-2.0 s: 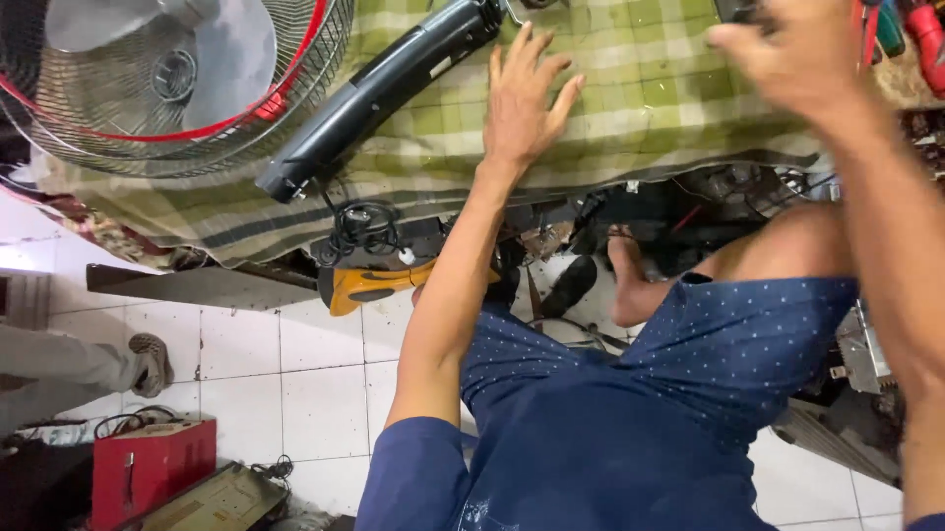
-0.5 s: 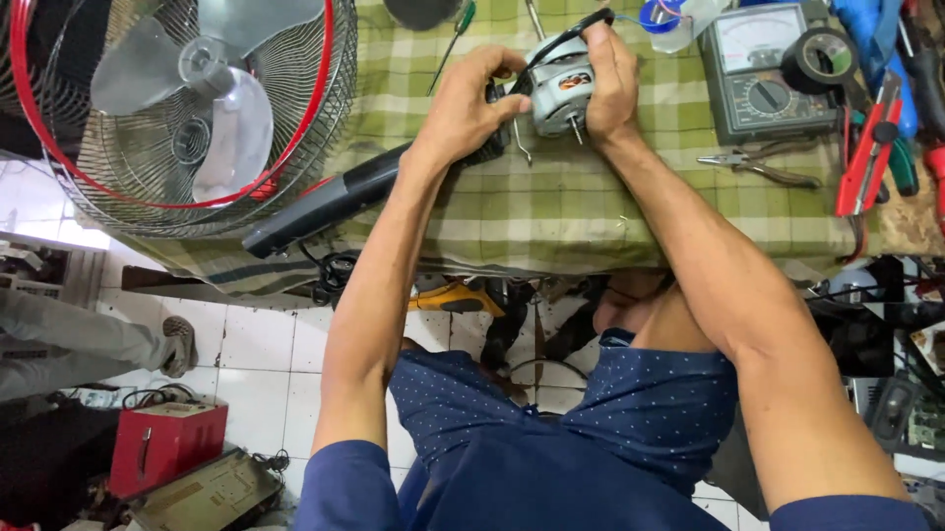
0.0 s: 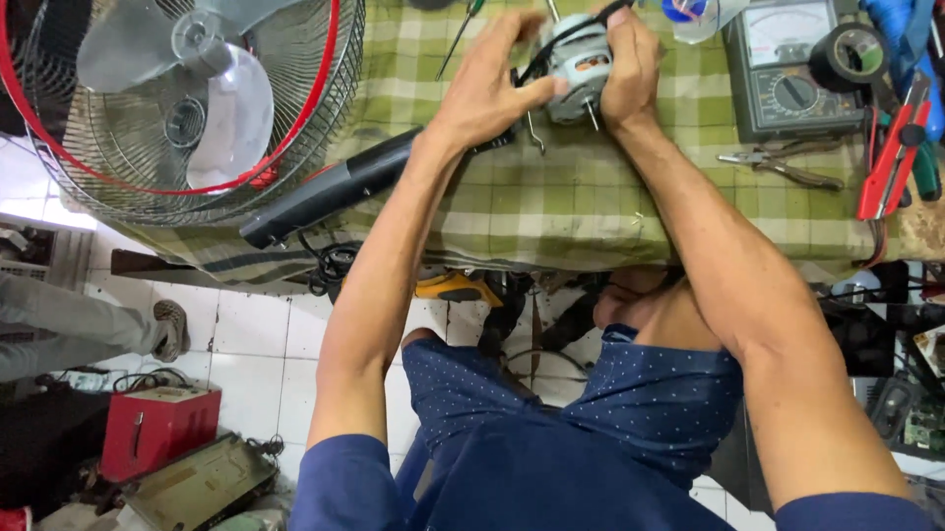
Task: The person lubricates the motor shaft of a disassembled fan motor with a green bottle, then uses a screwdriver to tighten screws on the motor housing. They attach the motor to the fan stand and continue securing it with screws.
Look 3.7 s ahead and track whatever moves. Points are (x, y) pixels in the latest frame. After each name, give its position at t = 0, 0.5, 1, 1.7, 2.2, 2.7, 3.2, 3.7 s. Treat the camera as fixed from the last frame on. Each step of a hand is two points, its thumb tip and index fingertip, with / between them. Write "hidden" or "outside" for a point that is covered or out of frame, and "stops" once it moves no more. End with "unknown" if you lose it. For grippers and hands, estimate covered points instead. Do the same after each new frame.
left hand: (556, 85)/(543, 19) (563, 99)/(559, 22) (561, 111)/(551, 16) (564, 107)/(556, 19) (565, 113)/(559, 17) (566, 108)/(567, 17) (570, 107)/(563, 34) (569, 108)/(565, 29)
right hand: (620, 11)/(593, 30) (618, 15)/(615, 33) (605, 10)/(602, 20) (614, 99)/(616, 56) (627, 10)/(605, 14) (626, 51)/(622, 56) (588, 118)/(585, 150) (586, 114)/(606, 144)

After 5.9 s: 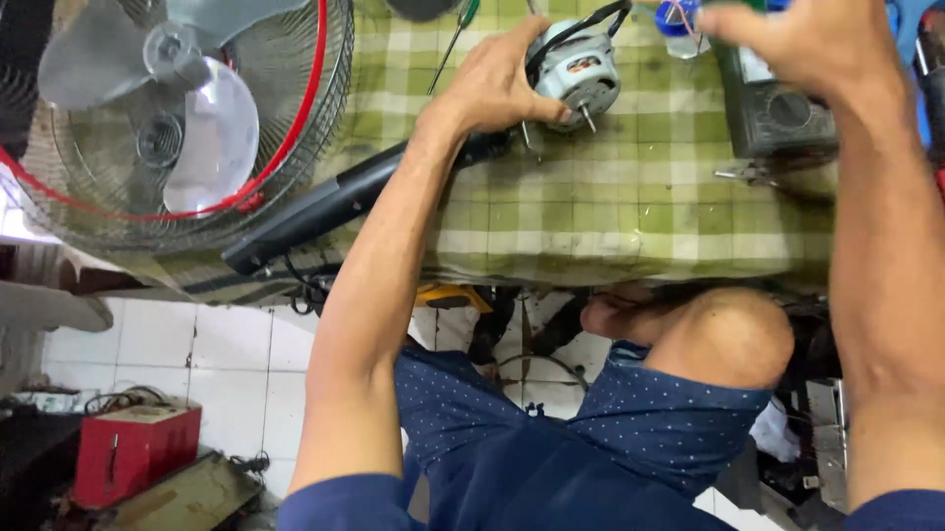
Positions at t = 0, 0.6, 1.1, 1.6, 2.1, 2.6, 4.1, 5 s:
green oil bottle with red nozzle: hidden (664, 115) (662, 101) (657, 93) (654, 90) (653, 89) (672, 94) (675, 96)
left hand: (561, 117)/(549, 28) (559, 122)/(573, 20) (562, 119)/(570, 45) (564, 121)/(567, 38) (564, 120)/(564, 40) (566, 120)/(562, 42) (566, 119)/(570, 33) (568, 120)/(541, 90)

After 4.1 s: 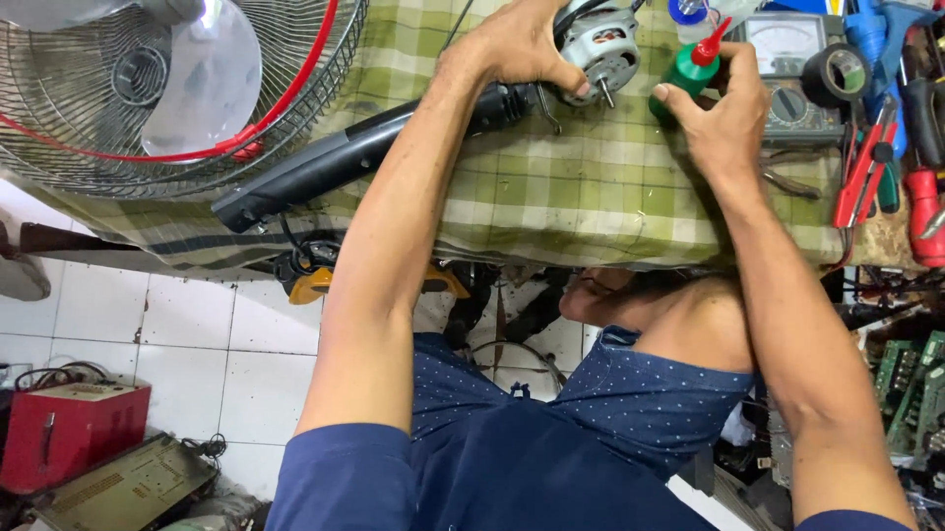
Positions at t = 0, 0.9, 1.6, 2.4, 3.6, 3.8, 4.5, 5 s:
left hand: (582, 94)/(592, 7) (582, 96)/(557, 63) (585, 91)/outside (583, 91)/(597, 7) (584, 91)/(602, 3) (585, 92)/outside (587, 91)/outside (584, 87)/outside
right hand: (659, 85)/(705, 56) (606, 101)/(621, 139) (608, 96)/(625, 141) (607, 99)/(621, 137) (611, 93)/(604, 139) (603, 104)/(622, 127) (608, 96)/(618, 129) (602, 101)/(617, 119)

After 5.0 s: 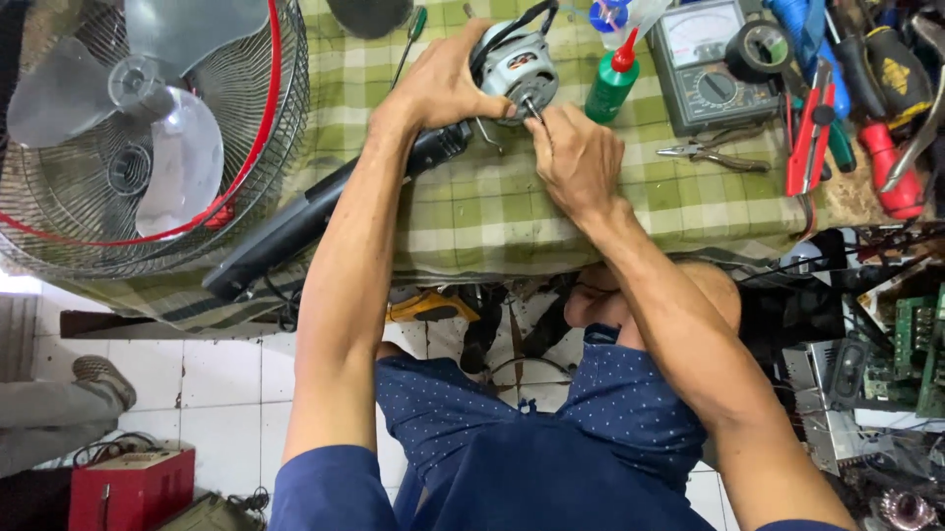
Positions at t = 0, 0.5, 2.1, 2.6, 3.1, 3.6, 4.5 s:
silver fan motor: (518, 69) (514, 56) (508, 67) (510, 68) (503, 64) (496, 88) (488, 93)
left hand: (511, 111)/(501, 31) (509, 103)/(492, 21) (506, 111)/(489, 31) (508, 114)/(486, 28) (505, 110)/(480, 25) (456, 86)/(448, 77) (455, 96)/(470, 70)
right hand: (532, 121)/(550, 134) outside unknown

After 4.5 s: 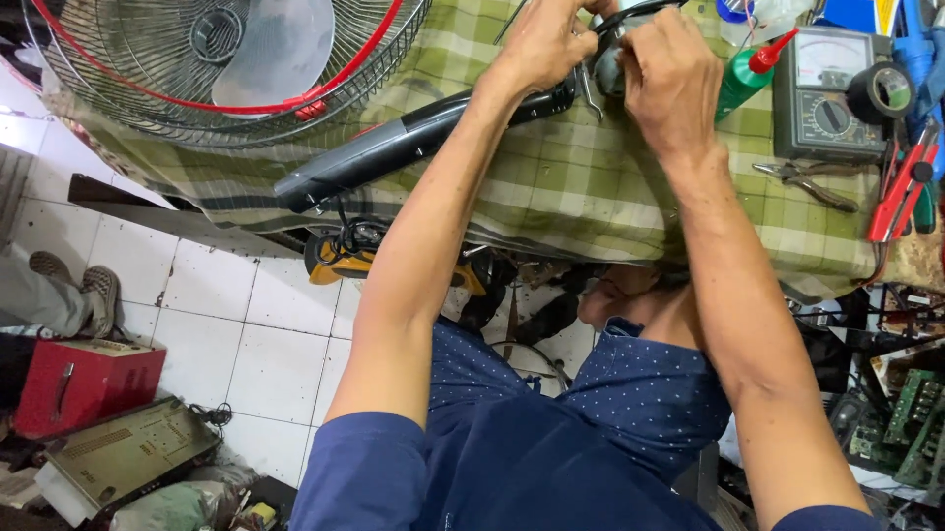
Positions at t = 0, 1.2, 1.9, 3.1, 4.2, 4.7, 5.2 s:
silver fan motor: (617, 52) (617, 49) (648, 46) stops
long red-handled screwdriver: outside outside outside outside hidden hidden (725, 370)
left hand: (578, 47)/(605, 24) (593, 41)/(621, 15) (642, 31)/(620, 13) (634, 35)/(617, 12) outside outside outside
right hand: (634, 37)/(640, 50) (622, 33)/(653, 38) outside outside/(911, 384) unknown

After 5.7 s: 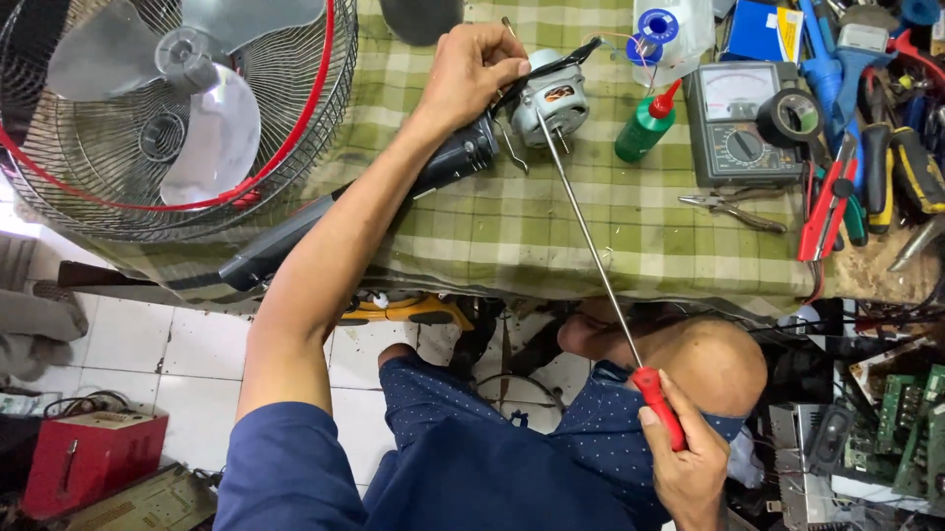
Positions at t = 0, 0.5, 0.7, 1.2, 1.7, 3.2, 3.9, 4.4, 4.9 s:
left hand: (529, 64)/(522, 69) (522, 68)/(520, 71) (521, 72)/(516, 75) (524, 72)/(518, 77) (520, 106)/(524, 84) (517, 94)/(519, 81) stops
right hand: (646, 413)/(664, 379) (643, 399)/(664, 368) (651, 395)/(671, 371) (644, 399)/(667, 373) (644, 403)/(668, 377) (648, 416)/(664, 393) (650, 400)/(672, 392) (663, 395)/(665, 373) (654, 399)/(672, 386)

